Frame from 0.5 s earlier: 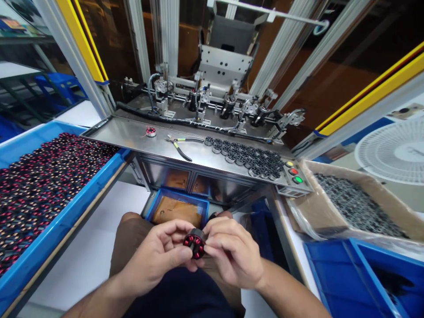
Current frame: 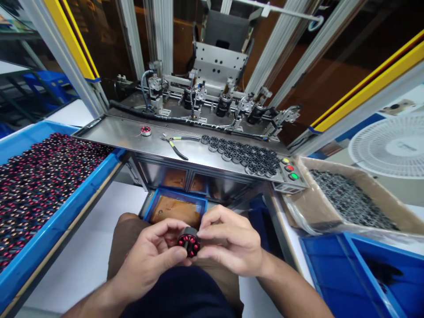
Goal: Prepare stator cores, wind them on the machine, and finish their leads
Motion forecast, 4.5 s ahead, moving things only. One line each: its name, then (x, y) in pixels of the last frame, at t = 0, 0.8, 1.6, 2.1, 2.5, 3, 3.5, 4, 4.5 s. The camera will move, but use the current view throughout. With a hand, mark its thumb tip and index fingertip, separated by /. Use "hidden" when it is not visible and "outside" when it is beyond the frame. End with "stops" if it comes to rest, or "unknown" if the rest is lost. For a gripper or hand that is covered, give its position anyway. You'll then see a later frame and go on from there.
round stator with red windings: (189, 243) (189, 233) (182, 238) (186, 227) (188, 229) (181, 220) (193, 228) (189, 227) (188, 232)
left hand: (185, 249)/(190, 230) (186, 238)/(198, 232) (166, 239)/(168, 215) (186, 246)/(183, 212) (181, 240)/(186, 220) (176, 233)/(178, 216) (183, 242)/(179, 201) (185, 240)/(188, 212) (182, 244)/(193, 224)
right hand: (199, 256)/(197, 238) (208, 235)/(202, 238) (206, 226)/(202, 234) (207, 220)/(206, 228) (206, 220)/(204, 229) (188, 238)/(188, 248) (186, 246)/(193, 216) (200, 242)/(199, 238) (216, 230)/(214, 230)

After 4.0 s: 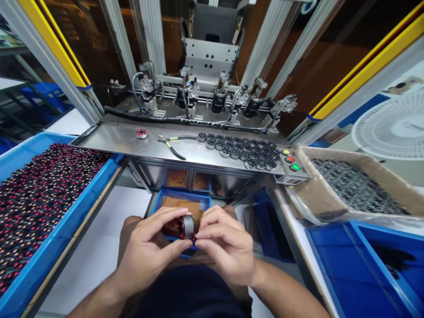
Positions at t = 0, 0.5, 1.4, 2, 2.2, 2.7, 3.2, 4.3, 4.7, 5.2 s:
round stator with red windings: (187, 227) (188, 232) (144, 219) (136, 222) (139, 218) (165, 221) (163, 222) (164, 232) stops
green and black wire cutters: (173, 142) (173, 142) (173, 142) (176, 141) (193, 160) (194, 254) (193, 250) (190, 252) (194, 245) (202, 257)
left hand: (186, 240)/(186, 212) (182, 244)/(192, 224) (144, 230)/(139, 208) (130, 224)/(132, 211) (134, 219)/(138, 204) (168, 227)/(165, 206) (165, 232)/(162, 210) (159, 241)/(162, 228) (161, 243)/(165, 231) (163, 239)/(164, 228)
right hand: (198, 242)/(197, 238) (214, 229)/(213, 228) (168, 158)/(173, 136) (175, 147)/(176, 143) (199, 165)/(184, 161) (197, 269)/(185, 231) (198, 265)/(180, 231) (199, 273)/(178, 232) (200, 263)/(181, 227) (217, 284)/(191, 240)

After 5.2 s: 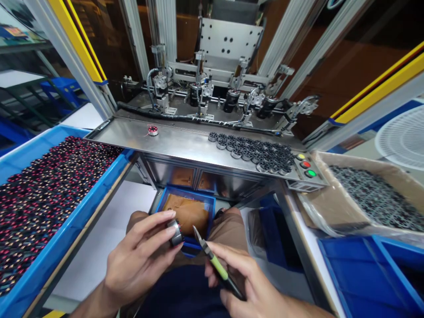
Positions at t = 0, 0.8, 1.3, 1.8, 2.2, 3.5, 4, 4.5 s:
round stator with red windings: (175, 233) (174, 236) (171, 233) (152, 233) (156, 233) outside outside outside
green and black wire cutters: (215, 261) (205, 268) (217, 249) (220, 240) (219, 240) hidden hidden hidden
left hand: (173, 240)/(177, 228) (165, 242)/(171, 237) (167, 244)/(160, 226) (138, 245)/(152, 201) (141, 247)/(150, 202) outside/(0, 288) outside outside
right hand: (229, 291)/(205, 244) (218, 308)/(190, 251) (220, 280)/(204, 233) (225, 270)/(212, 231) (220, 268)/(208, 229) unknown

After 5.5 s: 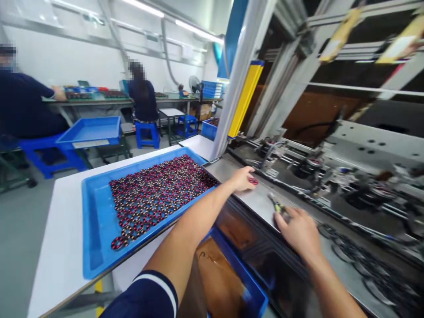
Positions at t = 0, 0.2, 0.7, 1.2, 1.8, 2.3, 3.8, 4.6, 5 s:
round stator with red windings: (252, 181) (261, 205) (218, 294) outside outside outside outside outside outside
left hand: (264, 179)/(262, 173) (264, 216)/(259, 187) (214, 309)/(213, 271) outside/(248, 299) outside/(288, 310) outside/(295, 317) outside outside outside
right hand: (278, 213)/(283, 210) (275, 212)/(281, 209) outside outside outside outside outside outside outside

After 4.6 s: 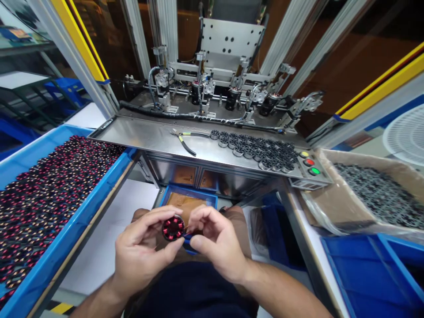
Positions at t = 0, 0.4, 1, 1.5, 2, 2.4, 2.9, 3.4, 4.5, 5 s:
round stator with red windings: (173, 228) (177, 232) (176, 236) (176, 236) (187, 240) (189, 238) (187, 233) (186, 229) (192, 236) (192, 243)
left hand: (179, 236)/(174, 215) (181, 240)/(179, 218) (182, 243)/(181, 221) (181, 244)/(179, 220) (192, 257)/(197, 228) (196, 249)/(187, 226) (185, 245)/(192, 222) (159, 249)/(166, 230) (187, 245)/(192, 225) (188, 251)/(191, 229)
right hand: (188, 236)/(192, 221) (191, 229)/(192, 233) (191, 241)/(189, 236) (194, 253)/(195, 241) (195, 265)/(192, 259) (212, 250)/(209, 246) (203, 233)/(201, 238) (201, 222)/(200, 231) (209, 258)/(223, 206) (202, 265)/(202, 243)

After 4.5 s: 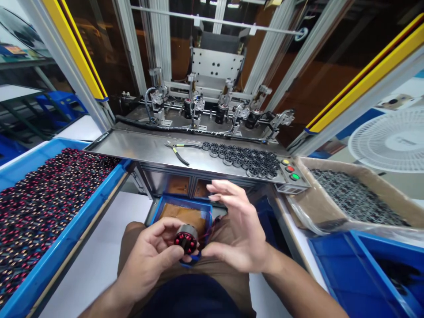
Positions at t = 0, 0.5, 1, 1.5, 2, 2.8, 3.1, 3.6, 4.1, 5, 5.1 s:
round stator with red windings: (187, 239) (187, 244) (186, 246) (181, 238) (186, 230) (177, 224) (188, 245) (186, 227) (182, 234) (170, 249) (164, 253)
left hand: (182, 248)/(187, 230) (183, 253)/(185, 233) (166, 230)/(195, 232) (163, 222)/(182, 219) (183, 244)/(178, 213) (179, 244)/(172, 225) (182, 263)/(177, 216) (186, 241)/(187, 213) (182, 244)/(187, 222) (163, 258)/(175, 239) (159, 263)/(169, 243)
right hand: (202, 256)/(211, 207) (196, 262)/(195, 243) (198, 236)/(194, 240) (195, 223)/(194, 231) (199, 220)/(199, 228) (197, 232)/(183, 239) (200, 238)/(175, 231) (194, 252)/(193, 229) (212, 224)/(210, 231) (185, 265)/(179, 262) (187, 265)/(180, 264)

